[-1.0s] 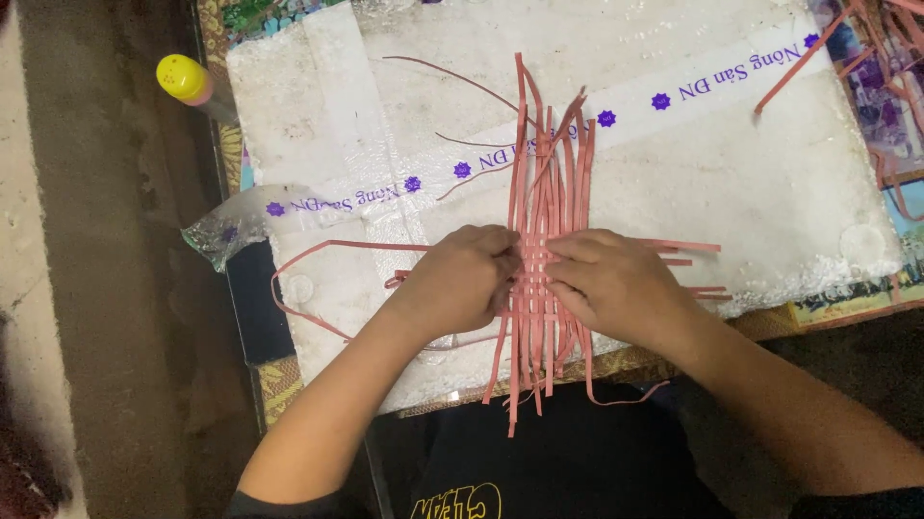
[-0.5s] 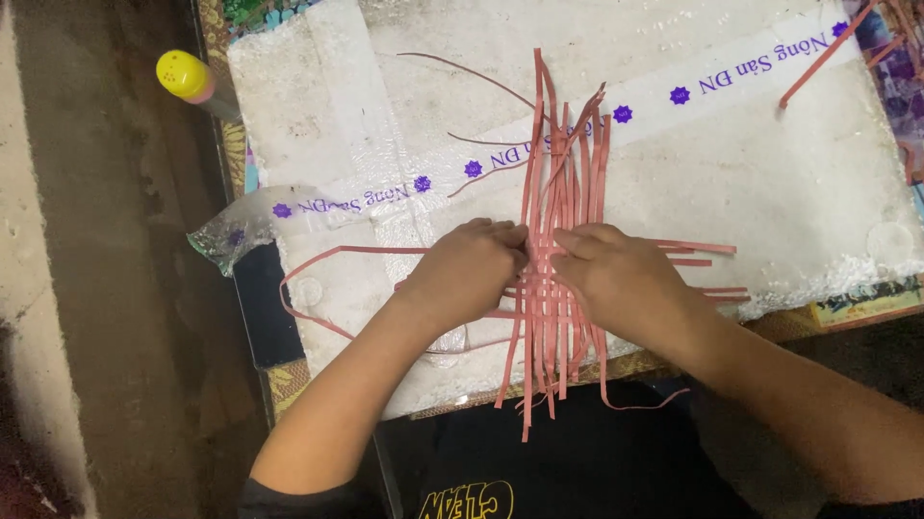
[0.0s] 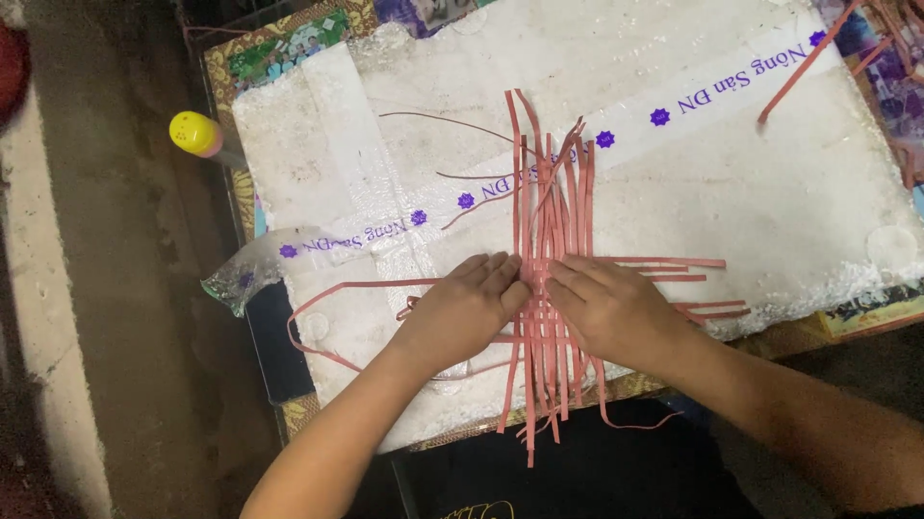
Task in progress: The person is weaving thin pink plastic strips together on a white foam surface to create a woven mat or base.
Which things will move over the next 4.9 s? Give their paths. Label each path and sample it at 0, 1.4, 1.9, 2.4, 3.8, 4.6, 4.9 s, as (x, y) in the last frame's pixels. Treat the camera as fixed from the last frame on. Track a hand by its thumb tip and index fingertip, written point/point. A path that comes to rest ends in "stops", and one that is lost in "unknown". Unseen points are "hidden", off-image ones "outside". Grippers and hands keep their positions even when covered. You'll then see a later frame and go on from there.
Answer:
woven pink plastic strips: (539, 290) (564, 291) (566, 289) (547, 300) (571, 295) stops
left hand: (513, 303)/(518, 284) (532, 306)/(547, 292) (538, 307)/(543, 294) (500, 324)/(534, 294) (547, 312)/(546, 295) (548, 307)/(556, 298) (533, 328)/(554, 301)
right hand: (559, 302)/(547, 288) (598, 301)/(592, 291) (601, 294)/(595, 289) (562, 321)/(560, 308) (593, 319)/(591, 304) (593, 308)/(591, 300) (590, 318)/(585, 305)

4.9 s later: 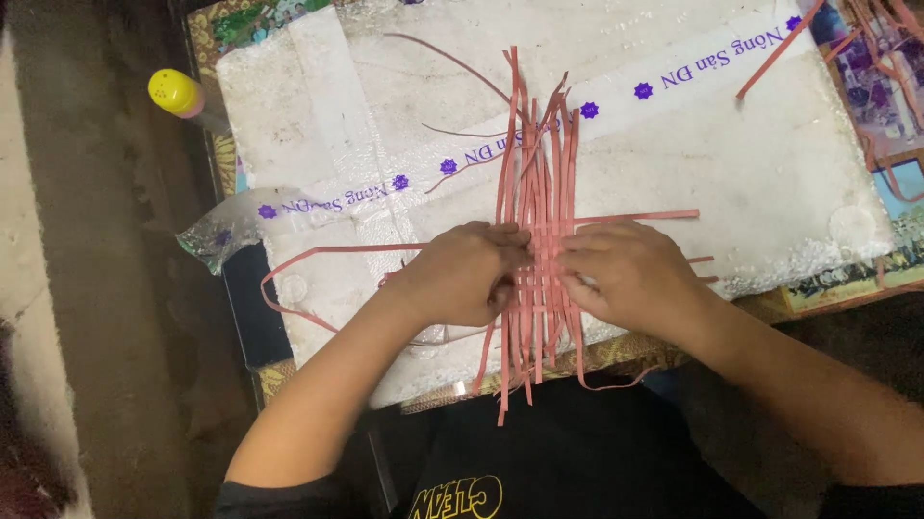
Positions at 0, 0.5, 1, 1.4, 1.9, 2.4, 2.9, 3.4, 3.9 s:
woven pink plastic strips: (543, 259) (521, 263) (519, 259) (521, 261) (550, 265) (555, 260) (548, 263) (520, 268) (521, 265)
left hand: (506, 289)/(528, 264) (476, 291)/(499, 257) (473, 290)/(499, 253) (480, 295)/(502, 258) (537, 286)/(541, 274) (535, 283)/(538, 275) (529, 288)/(532, 274) (485, 317)/(499, 293) (489, 300)/(505, 281)
right hand: (561, 280)/(557, 269) (532, 292)/(528, 272) (531, 289)/(529, 270) (549, 279)/(537, 266) (586, 291)/(573, 272) (581, 286)/(575, 270) (587, 284)/(574, 275) (545, 321)/(539, 300) (539, 303)/(534, 277)

